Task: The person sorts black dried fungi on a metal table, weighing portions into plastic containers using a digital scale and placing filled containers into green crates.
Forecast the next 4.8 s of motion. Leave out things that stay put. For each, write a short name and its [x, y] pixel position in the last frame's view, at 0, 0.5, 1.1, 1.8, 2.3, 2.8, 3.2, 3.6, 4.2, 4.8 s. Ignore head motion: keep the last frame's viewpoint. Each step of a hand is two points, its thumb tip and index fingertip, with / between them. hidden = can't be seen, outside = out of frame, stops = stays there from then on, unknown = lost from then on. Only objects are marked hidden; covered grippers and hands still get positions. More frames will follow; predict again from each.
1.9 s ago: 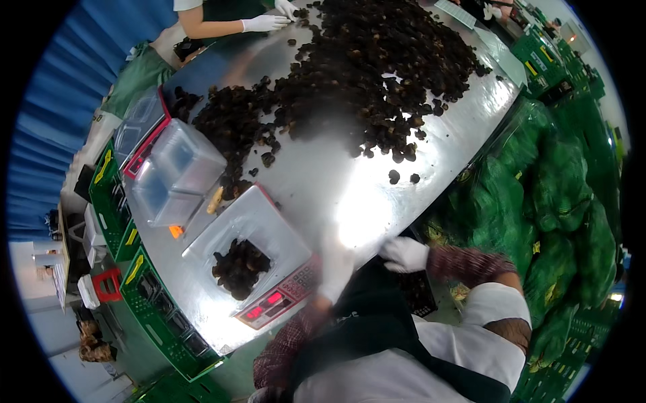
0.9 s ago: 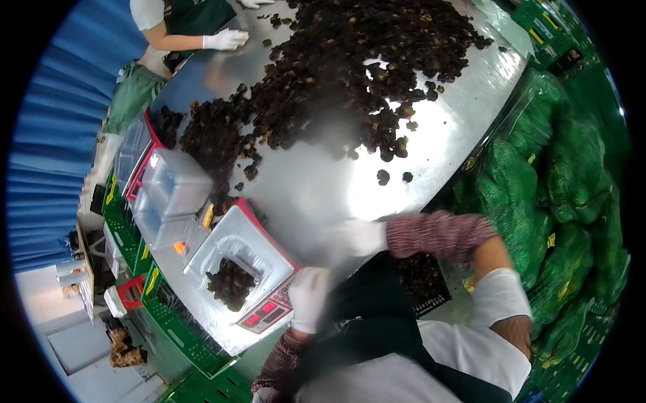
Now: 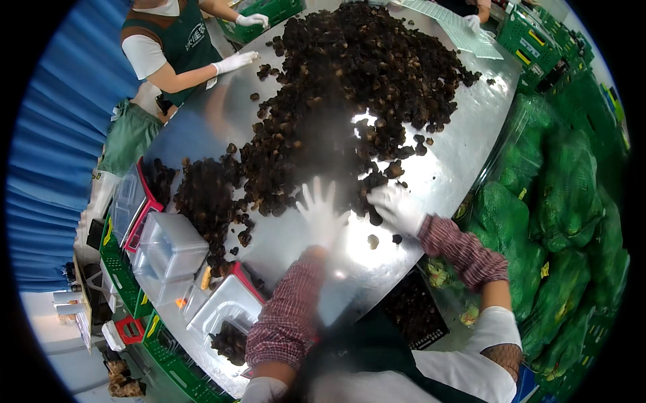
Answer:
handful of black dried fungi: hidden hidden [305, 256] [317, 258] [296, 279] [237, 326] [235, 334] hidden hidden hidden
left hand: [344, 211]/[331, 187] [331, 281]/[305, 267] [324, 290]/[284, 280] [318, 263]/[306, 258] [294, 294]/[290, 289] [234, 332]/[219, 327] [215, 355]/[203, 347] [206, 358]/[195, 351] [213, 360]/[204, 353] [246, 340]/[224, 329]
right hand: [377, 211]/[371, 199] [300, 268]/[284, 248] [318, 198]/[309, 181] [298, 235]/[287, 234] [303, 248]/[283, 242] [249, 313]/[249, 310] [371, 324]/[368, 311] [261, 347]/[257, 341] [275, 335]/[279, 330] [259, 320]/[247, 316]

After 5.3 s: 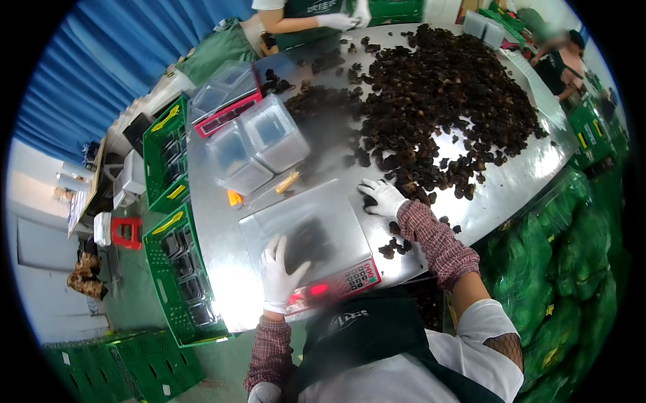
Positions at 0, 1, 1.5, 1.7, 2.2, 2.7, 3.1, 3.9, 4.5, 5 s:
small clump of black dried fungi: [369, 198] [357, 200] [314, 236] [322, 241] hidden hidden hidden hidden hidden hidden
left hand: [306, 263]/[284, 237] [312, 228]/[310, 224] [266, 247]/[262, 241] [266, 246]/[262, 240] [306, 236]/[304, 224] [318, 247]/[296, 218] [234, 271]/[224, 258] [247, 270]/[242, 258] [261, 261]/[255, 250] [265, 260]/[261, 249]
right hand: [369, 209]/[361, 186] [360, 206]/[353, 194] [309, 245]/[296, 221] [334, 213]/[326, 208] [332, 232]/[332, 228] [403, 219]/[390, 205] [389, 198]/[381, 195] [338, 219]/[328, 205] [330, 226]/[318, 217] [366, 232]/[364, 231]

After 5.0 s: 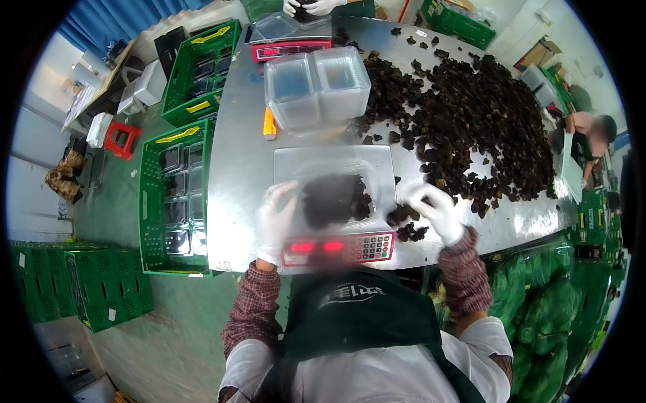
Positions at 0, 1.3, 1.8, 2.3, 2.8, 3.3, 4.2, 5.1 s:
clear plastic clamshell container: [334, 192] [334, 192] [334, 192] [334, 192] [334, 192] [334, 192] [337, 197] [168, 185]
left hand: [293, 198]/[295, 185] [278, 197]/[278, 184] [292, 201]/[293, 189] [333, 222]/[322, 173] [331, 220]/[312, 172] [289, 223]/[266, 190] [310, 233]/[303, 221] [161, 188]/[154, 190]
right hand: [409, 205]/[407, 203] [420, 205]/[415, 200] [391, 183]/[385, 173] [416, 235]/[414, 228] [396, 184]/[396, 180] [374, 150]/[375, 126] [377, 214]/[374, 200] [363, 90]/[362, 90]

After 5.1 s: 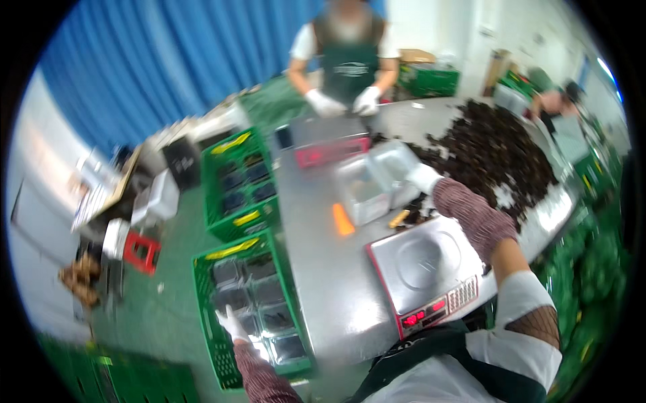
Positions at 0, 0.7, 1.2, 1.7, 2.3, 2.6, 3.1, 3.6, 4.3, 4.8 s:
clear plastic clamshell container: [232, 301] [255, 291] stops
clear plastic clamshell container: [396, 163] [429, 268] stops
left hand: [228, 305]/[216, 307] [410, 286]/[410, 270] [489, 288]/[492, 277] [474, 275]/[472, 274] [489, 315]/[491, 317] [495, 304]/[492, 302] [488, 261]/[491, 236] [487, 283]/[476, 256] [476, 260]/[470, 243] [487, 295]/[476, 267]
right hand: [413, 179]/[410, 179] [458, 265]/[456, 260] [485, 262]/[486, 256] [517, 301]/[514, 294] [493, 290]/[490, 284] [481, 321]/[478, 318] [497, 259]/[502, 237] [483, 273]/[477, 257] [467, 226]/[462, 219] [492, 270]/[486, 249]

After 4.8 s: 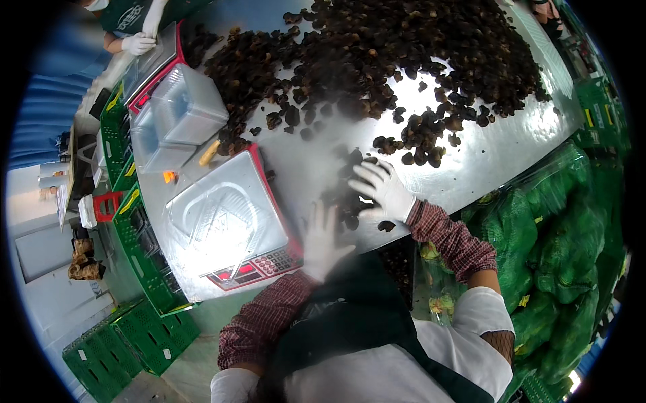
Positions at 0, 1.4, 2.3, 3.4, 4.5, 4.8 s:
handful of black dried fungi: [351, 196] [239, 189] [216, 235] stops
small clump of black dried fungi: hidden hidden hidden hidden [358, 162] [252, 209]
few black dried fungus pieces: hidden hidden hidden hidden [300, 229] [257, 244]
left hand: [351, 244]/[330, 206] [184, 243]/[195, 225] [227, 224]/[213, 209] [334, 191]/[332, 182] [294, 222]/[300, 217] [242, 264]/[245, 247]
right hand: [361, 213]/[351, 180] [221, 166]/[219, 172] [285, 181]/[281, 162] [367, 188]/[372, 170] [368, 139]/[372, 131] [245, 214]/[245, 205]

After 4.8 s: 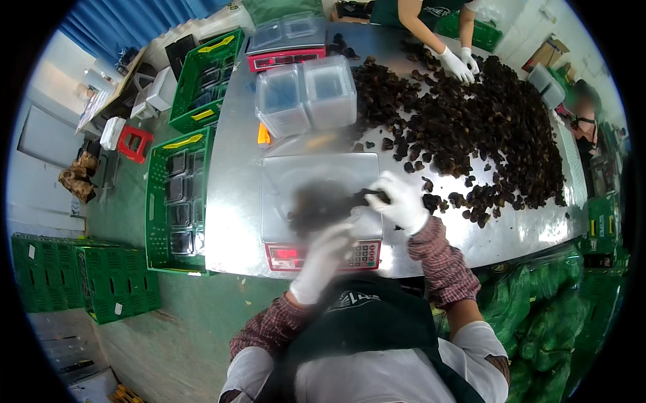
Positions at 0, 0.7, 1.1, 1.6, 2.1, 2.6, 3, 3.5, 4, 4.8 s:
small clump of black dried fungi: [367, 197] [321, 200] [334, 204] hidden hidden hidden hidden hidden hidden hidden
few black dried fungus pieces: [361, 228] [262, 222] [271, 198] hidden hidden hidden hidden hidden hidden hidden
left hand: [343, 239]/[351, 225] [247, 215]/[260, 208] [271, 200]/[271, 186] [280, 215]/[264, 184] [253, 208]/[245, 187] [259, 217]/[256, 200] [292, 217]/[279, 194] [302, 221]/[307, 191] [291, 214]/[293, 189] [245, 215]/[242, 200]
right hand: [368, 197]/[373, 190] [322, 220]/[327, 216] [421, 309]/[417, 303] [445, 254]/[454, 235] [414, 219]/[419, 202] [413, 260]/[415, 258] [440, 241]/[434, 235] [416, 203]/[415, 195] [375, 244]/[376, 237] [394, 182]/[396, 176]

